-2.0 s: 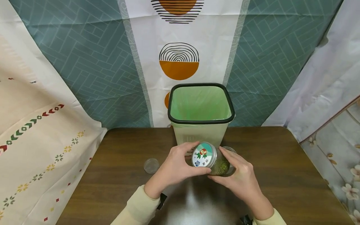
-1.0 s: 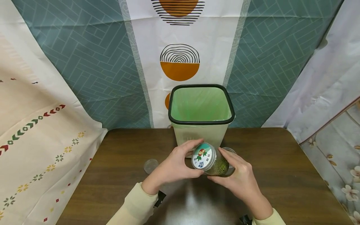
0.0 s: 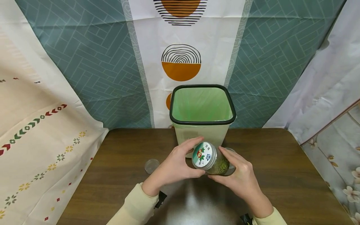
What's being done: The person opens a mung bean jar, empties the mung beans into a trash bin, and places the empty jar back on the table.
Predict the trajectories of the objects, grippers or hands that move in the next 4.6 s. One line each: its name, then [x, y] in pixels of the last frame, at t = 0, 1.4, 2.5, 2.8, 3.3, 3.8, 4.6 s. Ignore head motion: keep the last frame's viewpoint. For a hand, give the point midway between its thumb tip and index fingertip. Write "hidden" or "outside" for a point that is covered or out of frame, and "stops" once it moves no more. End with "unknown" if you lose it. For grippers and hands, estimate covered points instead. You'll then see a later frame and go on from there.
clear plastic mung bean jar: [216, 161] [216, 156] [215, 153] [217, 150] [225, 143] [240, 139] [241, 139]
jar lid with cartoon label: [204, 155] [201, 153] [196, 147] [193, 146] [174, 142] [147, 145] [150, 147]
left hand: [203, 155] [205, 154] [199, 146] [196, 145] [177, 142] [147, 143] [148, 145]
right hand: [213, 163] [213, 158] [214, 155] [217, 153] [228, 148] [243, 144] [244, 144]

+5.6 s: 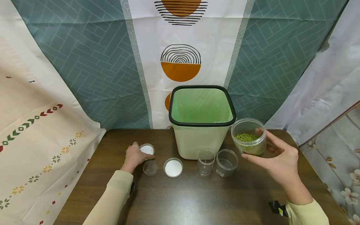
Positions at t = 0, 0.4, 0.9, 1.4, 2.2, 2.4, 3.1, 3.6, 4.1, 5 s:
clear plastic mung bean jar: [249, 137] [258, 122] [263, 105] [259, 96] [250, 87] [250, 83] [250, 80] [246, 79] [244, 79] [242, 79]
left hand: [143, 151] [145, 133] [157, 110] [170, 105] [168, 109] [164, 108] [165, 108] stops
right hand: [252, 143] [261, 130] [263, 113] [259, 105] [252, 93] [253, 88] [252, 84] [250, 82] [247, 80] [246, 79]

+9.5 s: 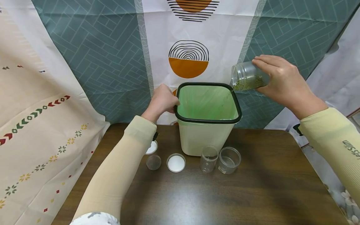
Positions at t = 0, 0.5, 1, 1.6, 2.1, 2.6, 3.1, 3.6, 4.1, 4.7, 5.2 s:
clear plastic mung bean jar: [250, 76] [250, 76] [251, 76] [250, 76] [250, 76] [248, 76] [247, 77] [248, 77] [244, 79] [240, 79] [238, 81]
right hand: [255, 75] [255, 76] [256, 75] [255, 75] [256, 74] [254, 74] [253, 74] [253, 74] [249, 74] [247, 71] [242, 76]

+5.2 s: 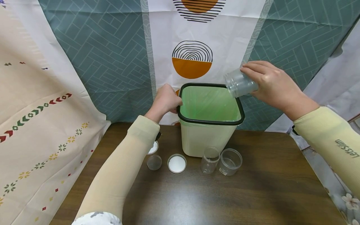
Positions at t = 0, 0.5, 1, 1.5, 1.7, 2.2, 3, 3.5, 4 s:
clear plastic mung bean jar: [242, 83] [243, 84] [243, 87] [257, 91] [266, 99] [273, 123] [271, 101] [247, 87] [249, 89]
right hand: [247, 78] [244, 84] [245, 88] [259, 95] [268, 104] [272, 127] [273, 105] [250, 84] [251, 87]

